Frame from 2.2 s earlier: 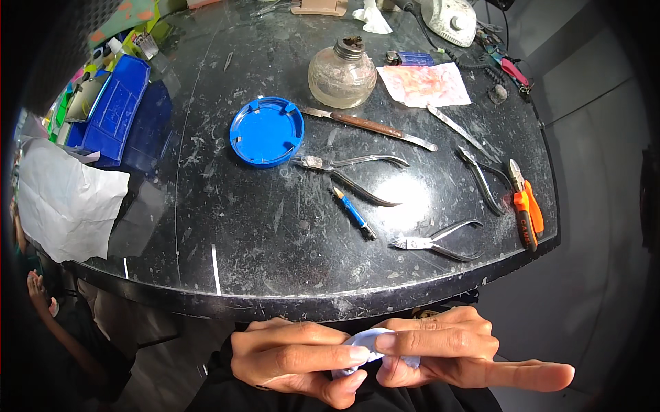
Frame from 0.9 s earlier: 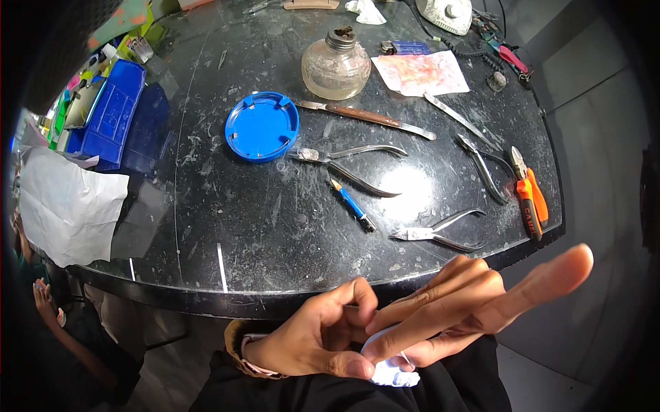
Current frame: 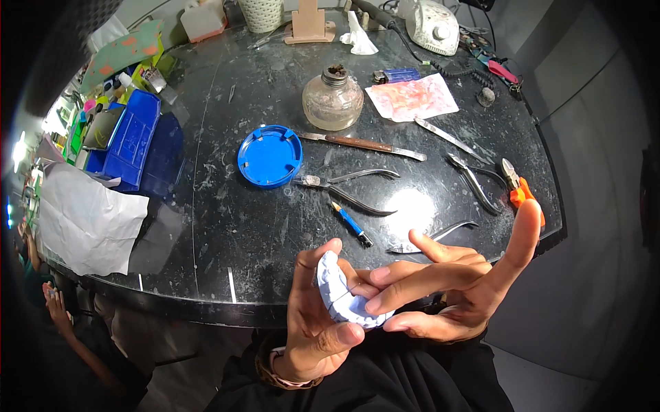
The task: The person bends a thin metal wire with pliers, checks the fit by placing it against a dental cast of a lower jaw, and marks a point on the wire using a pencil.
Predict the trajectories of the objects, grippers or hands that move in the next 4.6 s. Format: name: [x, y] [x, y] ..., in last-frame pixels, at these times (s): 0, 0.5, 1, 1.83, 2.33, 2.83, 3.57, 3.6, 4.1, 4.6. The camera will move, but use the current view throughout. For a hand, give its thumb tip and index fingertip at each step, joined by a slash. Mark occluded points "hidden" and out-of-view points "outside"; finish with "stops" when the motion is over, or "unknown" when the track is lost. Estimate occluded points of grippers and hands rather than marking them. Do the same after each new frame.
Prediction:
pale blue dental cast: [346, 303] [340, 319] [342, 340] [339, 335] [331, 323] [327, 301] [282, 237] stops
thin bent metal wire: [339, 298] [346, 329] [357, 346] [353, 349] [335, 338] [345, 331] [355, 327] [353, 329] [315, 338] [355, 346]
small dark steel pliers: [473, 179] [473, 179] [473, 179] [473, 179] [473, 179] [473, 179] [473, 179] [473, 179] [472, 181] [436, 349]
left hand: [355, 334]/[326, 237] [361, 364]/[293, 250] [357, 366]/[281, 273] [365, 362]/[291, 260] [353, 363]/[280, 248] [337, 349]/[297, 242] [362, 356]/[362, 339] [363, 360]/[364, 345] [337, 368]/[327, 353] [360, 368]/[358, 359]
right hand: [386, 315]/[509, 193] [383, 327]/[512, 202] [392, 338]/[533, 233] [411, 329]/[510, 257] [372, 333]/[464, 284] [368, 325]/[377, 306] [397, 350]/[380, 319] [401, 355]/[383, 323] [482, 193]/[487, 184] [447, 357]/[455, 338]

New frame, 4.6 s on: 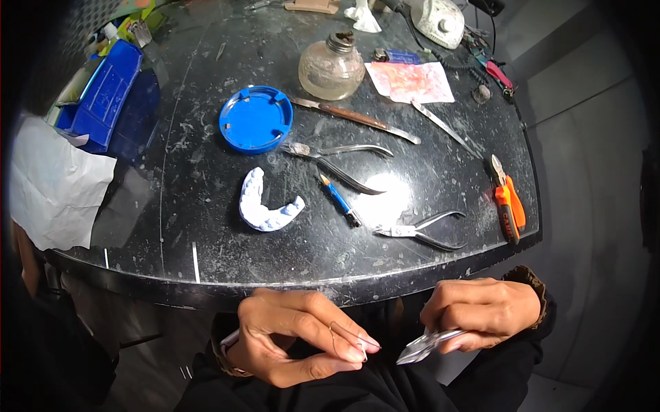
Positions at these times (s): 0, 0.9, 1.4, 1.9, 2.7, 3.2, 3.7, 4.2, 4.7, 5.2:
thin bent metal wire: [351, 339] [377, 360] [380, 352] [358, 352] [364, 315] [412, 334] [406, 352] [407, 360] stops
small dark steel pliers: [433, 342] [422, 347] [421, 343] [478, 215] [468, 196] stops
orange-handled wire cutters: [507, 198] [507, 198] [507, 198] [507, 198] [512, 195] [465, 334] [444, 343] [441, 344] [435, 335] [436, 340]
left hand: [356, 363]/[356, 353] [363, 365]/[369, 365] [373, 354]/[378, 349] [362, 355]/[354, 364] [368, 334]/[359, 335] [400, 363]/[391, 362] [402, 361]/[399, 360] [400, 362]/[404, 355] stops
right hand: [444, 351]/[450, 332] [438, 352]/[441, 339] [440, 346]/[447, 333] [480, 228]/[488, 220] [507, 207]/[518, 201] [441, 343]/[447, 313] [434, 355]/[431, 335] [432, 353]/[436, 336] [424, 343]/[433, 330] [419, 347]/[435, 327]

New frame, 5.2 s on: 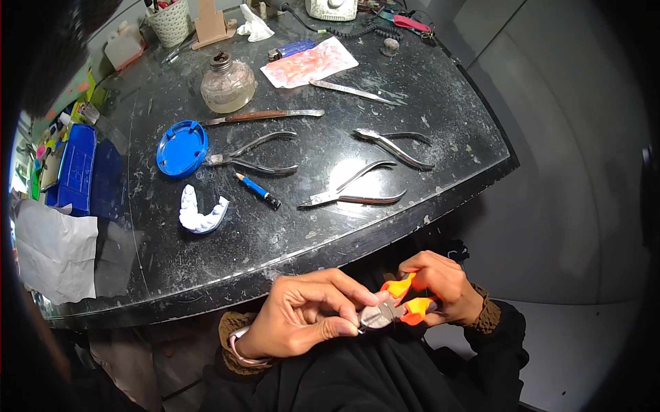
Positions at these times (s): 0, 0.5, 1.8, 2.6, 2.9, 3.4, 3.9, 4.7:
pale blue dental cast: [201, 215] [201, 215] [201, 215] [226, 257] [241, 245] [242, 244] [240, 246] [273, 262]
thin bent metal wire: [361, 329] hidden [304, 284] [276, 278] [294, 259] [233, 242] [225, 241] [268, 265]
orange-handled wire cutters: [405, 300] [405, 298] [433, 127] stops
left hand: [354, 328]/[357, 321] [380, 327]/[386, 323] [315, 299]/[322, 284] [277, 268]/[205, 215] [221, 270]/[217, 209] [230, 267]/[235, 217] [231, 276]/[236, 217] [247, 278]/[273, 231]
right hand: [398, 313]/[406, 287] [386, 289]/[397, 279] [325, 299]/[317, 281] [291, 291]/[310, 209] [295, 287]/[343, 189] [258, 282]/[283, 189] [260, 279]/[291, 185] [289, 276]/[334, 144]

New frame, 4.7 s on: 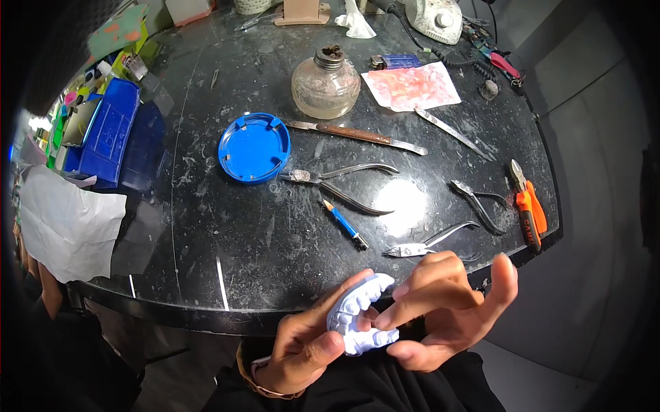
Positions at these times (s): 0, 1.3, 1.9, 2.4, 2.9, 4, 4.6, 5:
pale blue dental cast: [356, 317] [361, 334] [365, 341] [366, 345] [347, 350] [342, 334] [358, 340] [354, 347]
thin bent metal wire: [349, 317] [369, 333] [369, 343] [363, 348] [368, 358] [339, 344] [356, 348] [350, 354]
left hand: [334, 337]/[350, 273] [319, 336]/[373, 306] [328, 344]/[378, 310] [338, 345]/[380, 307] [332, 341]/[378, 312] [335, 348]/[342, 307] [326, 363]/[325, 342] [337, 369]/[339, 341]
right hand: [380, 340]/[491, 252] [368, 360]/[436, 246] [369, 369]/[457, 253] [375, 362]/[467, 238] [379, 353]/[433, 308] [368, 349]/[516, 337] [364, 348]/[518, 315] [363, 361]/[418, 311]

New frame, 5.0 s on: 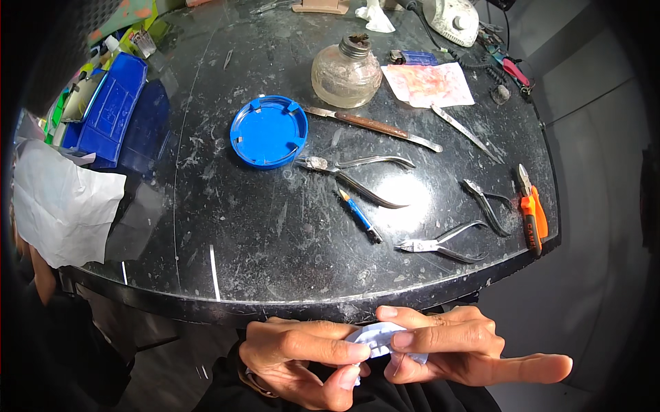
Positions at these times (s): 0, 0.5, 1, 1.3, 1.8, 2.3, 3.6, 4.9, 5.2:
pale blue dental cast: [381, 342] [386, 339] [384, 338] [383, 339] [385, 336] [382, 346] [375, 340] [350, 337] [400, 385]
thin bent metal wire: [375, 349] hidden hidden hidden [386, 344] [382, 353] [380, 353] [349, 344] [417, 376]
left hand: [359, 365]/[367, 336] [362, 363]/[376, 341] [364, 368]/[367, 345] [366, 380]/[362, 346] [369, 373]/[376, 342] [344, 365]/[357, 349] [342, 365]/[350, 343] [323, 347]/[339, 318] [367, 372]/[357, 345]
right hand: [383, 357]/[449, 305] [385, 356]/[420, 321] [389, 356]/[430, 318] [386, 358]/[416, 327] [384, 349]/[464, 291] [362, 362]/[555, 288] [378, 358]/[520, 283] [372, 352]/[391, 327] [418, 358]/[473, 299]

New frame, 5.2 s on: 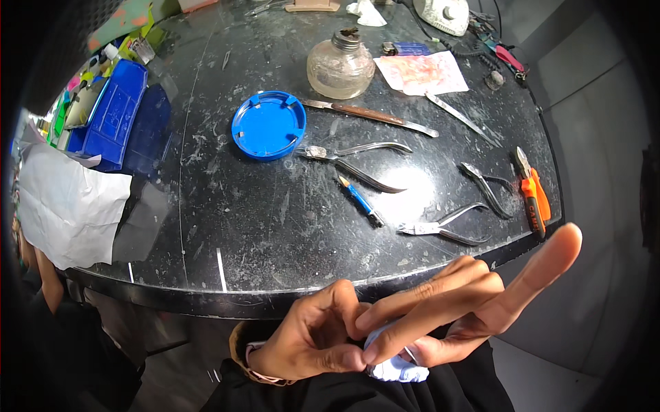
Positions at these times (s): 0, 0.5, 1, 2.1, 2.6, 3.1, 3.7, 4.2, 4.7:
pale blue dental cast: [393, 363] [366, 332] [358, 335] [347, 322] [296, 241] [291, 237] stops
thin bent metal wire: [410, 354] [362, 335] [368, 352] [364, 344] [390, 270] [375, 336] [370, 311] [375, 346] [384, 356]
small dark steel pliers: [485, 184] [485, 184] [485, 184] [485, 184] [485, 184] [485, 184] [486, 184] [548, 203] [456, 332]
left hand: [363, 354]/[352, 328] [364, 389]/[345, 259] [375, 383]/[313, 259] [364, 376]/[317, 258] [299, 270]/[265, 223] [370, 353]/[373, 338] [374, 338]/[372, 327] [376, 345]/[373, 340] [386, 355]/[374, 350]
right hand: [411, 336]/[453, 266] [443, 330]/[573, 178] [416, 378]/[543, 271] [387, 350]/[389, 334] [379, 279]/[403, 237] [381, 342]/[449, 325] [488, 187]/[495, 180] [564, 200]/[547, 192] [448, 351]/[464, 325]

